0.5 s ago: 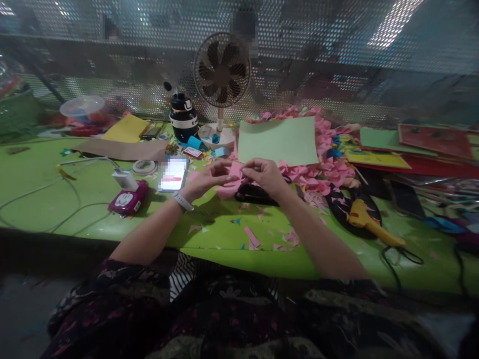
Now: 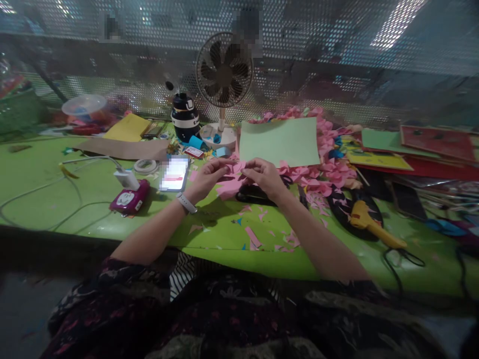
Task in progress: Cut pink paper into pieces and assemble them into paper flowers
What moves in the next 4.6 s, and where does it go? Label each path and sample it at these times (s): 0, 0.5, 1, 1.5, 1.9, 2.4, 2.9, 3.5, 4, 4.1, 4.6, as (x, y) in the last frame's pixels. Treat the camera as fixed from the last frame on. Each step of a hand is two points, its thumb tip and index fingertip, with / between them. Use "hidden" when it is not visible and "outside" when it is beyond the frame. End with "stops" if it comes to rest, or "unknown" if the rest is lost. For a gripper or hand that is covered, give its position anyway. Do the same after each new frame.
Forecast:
right hand: (237, 171)/(243, 171) (236, 172)/(243, 171) (237, 172)/(243, 172) (238, 174)/(243, 169) (241, 172)/(239, 167) (242, 169)/(239, 168) (238, 170)/(231, 168) (250, 160)/(247, 153) (246, 161)/(246, 156) (246, 162)/(245, 157) (243, 171)/(240, 164)

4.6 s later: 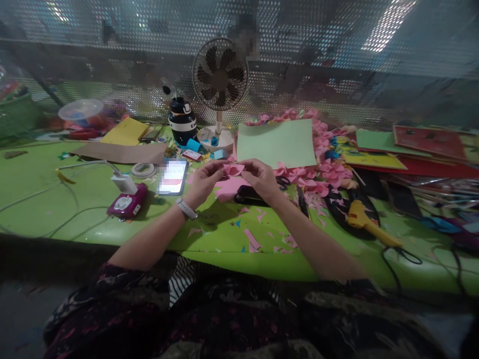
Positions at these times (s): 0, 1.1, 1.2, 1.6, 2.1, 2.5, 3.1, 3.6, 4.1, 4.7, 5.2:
folded pink paper flower: (234, 170) (236, 170) (236, 171) (233, 175) (235, 175) (232, 174) (230, 172) (235, 171) (232, 173) (232, 171) (241, 162)
left hand: (230, 169)/(229, 164) (226, 169)/(230, 166) (227, 172)/(231, 167) (226, 177)/(234, 174) (229, 178)/(231, 180) (230, 180)/(228, 182) (227, 188)/(234, 169) (233, 177)/(239, 166) (226, 176)/(230, 161) (224, 173)/(224, 161) (222, 170)/(220, 160)
right hand: (241, 173)/(237, 167) (239, 174)/(238, 170) (241, 174)/(236, 171) (242, 176)/(231, 172) (242, 178)/(234, 176) (237, 182)/(233, 185) (233, 188)/(223, 182) (244, 175)/(242, 184) (238, 178)/(230, 174) (246, 171)/(239, 175) (255, 169)/(249, 171)

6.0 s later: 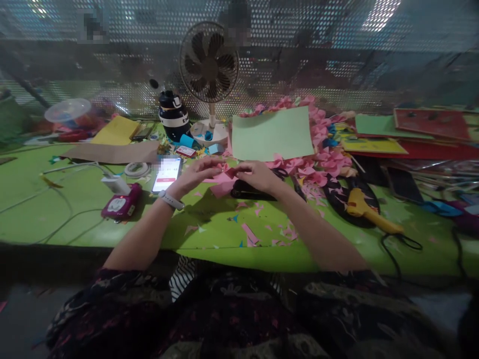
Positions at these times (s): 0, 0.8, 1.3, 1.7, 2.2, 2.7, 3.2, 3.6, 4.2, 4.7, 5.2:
folded pink paper flower: (226, 169) (218, 161) (208, 154) (215, 168) (222, 184) (223, 189) (236, 198) (232, 190) (222, 188) stops
black stapler: (254, 190) (252, 190) (242, 171) (237, 167) stops
narrow pink paper strip: (249, 233) (249, 233) (249, 233) (249, 233) (249, 233) (247, 232) (243, 193) (244, 185) (238, 181) stops
left hand: (220, 169)/(224, 165) (215, 168)/(213, 172) (207, 162)/(207, 167) (216, 172)/(211, 178) (223, 186)/(216, 190) (224, 188)/(210, 190) (242, 196)/(241, 195) (241, 180)/(237, 186) (237, 176)/(235, 179) (235, 181)/(237, 177) (234, 178)/(233, 181)
right hand: (236, 175)/(228, 176) (249, 196)/(246, 188) (238, 172)/(243, 169) (234, 164)/(237, 161) (244, 229)/(247, 230) (240, 230)/(244, 230) (243, 194)/(242, 184) (251, 184)/(246, 175) (276, 178)/(279, 174) (275, 177)/(279, 172) (274, 180)/(280, 182)

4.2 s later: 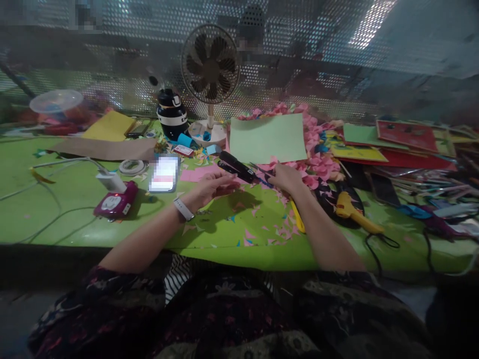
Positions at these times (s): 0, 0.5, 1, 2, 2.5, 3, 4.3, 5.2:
black scissors: (269, 177) (269, 175) (268, 176) (261, 185) (265, 185) (265, 188) (259, 189) (259, 189)
left hand: (236, 177)/(234, 179) (234, 182)/(236, 178) (233, 178)/(232, 181) (229, 171)/(229, 173) (227, 171)/(228, 172) (228, 173)/(229, 175) (228, 175)/(229, 175) (225, 173)/(225, 174)
right hand: (272, 180)/(274, 176) (271, 179)/(275, 174) (270, 181)/(275, 184) (253, 192)/(257, 187) (258, 192)/(260, 187) (258, 195)/(257, 191) (252, 198)/(252, 195) (250, 193)/(254, 195)

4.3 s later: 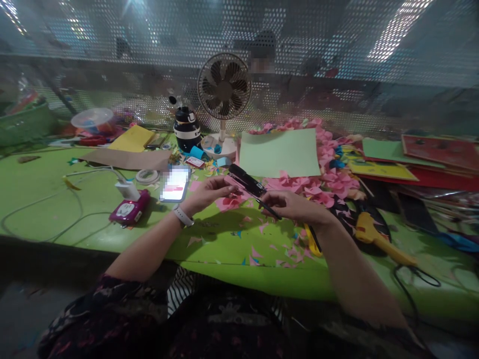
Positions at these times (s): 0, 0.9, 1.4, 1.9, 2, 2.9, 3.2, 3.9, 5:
narrow pink paper strip: (241, 191) (241, 193) (238, 188) (237, 188) (237, 188) (239, 191) (239, 191) (238, 192) (233, 215)
left hand: (235, 189)/(236, 189) (233, 187)/(233, 188) (231, 182)/(230, 183) (230, 183)/(230, 185) (230, 183)/(230, 185) (231, 186)/(231, 188) (231, 187)/(231, 188) (233, 189)/(232, 190) (233, 214)/(231, 215)
right hand: (259, 214)/(260, 211) (257, 210)/(262, 211) (255, 209)/(263, 209) (254, 210)/(261, 210) (254, 210)/(260, 210) (251, 210)/(260, 210) (251, 211)/(260, 211) (249, 212)/(258, 212) (259, 205)/(267, 205)

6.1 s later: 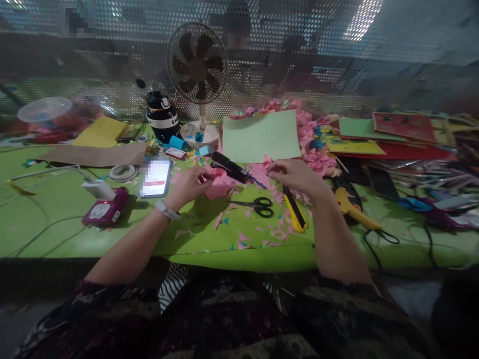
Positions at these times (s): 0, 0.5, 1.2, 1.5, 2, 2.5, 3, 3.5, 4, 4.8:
folded pink paper flower: (216, 174) (217, 172) (213, 175) (212, 178) (220, 177) (215, 179) (223, 183) (220, 182) (219, 181) (211, 172)
left hand: (212, 182)/(211, 184) (214, 180)/(213, 177) (212, 179)/(211, 176) (209, 177)/(212, 173) (218, 182)/(222, 178) (213, 182)/(216, 173) (220, 184)/(215, 184) (220, 181)/(214, 182) (217, 180)/(213, 178) (211, 175)/(208, 169)
right hand: (267, 176)/(267, 177) (266, 181)/(263, 181) (235, 192)/(235, 195) (235, 190)/(235, 191) (231, 192)/(233, 191) (236, 191)/(235, 193) (232, 201)/(234, 204) (229, 206)/(233, 208) (228, 206)/(232, 206) (233, 198)/(234, 199)

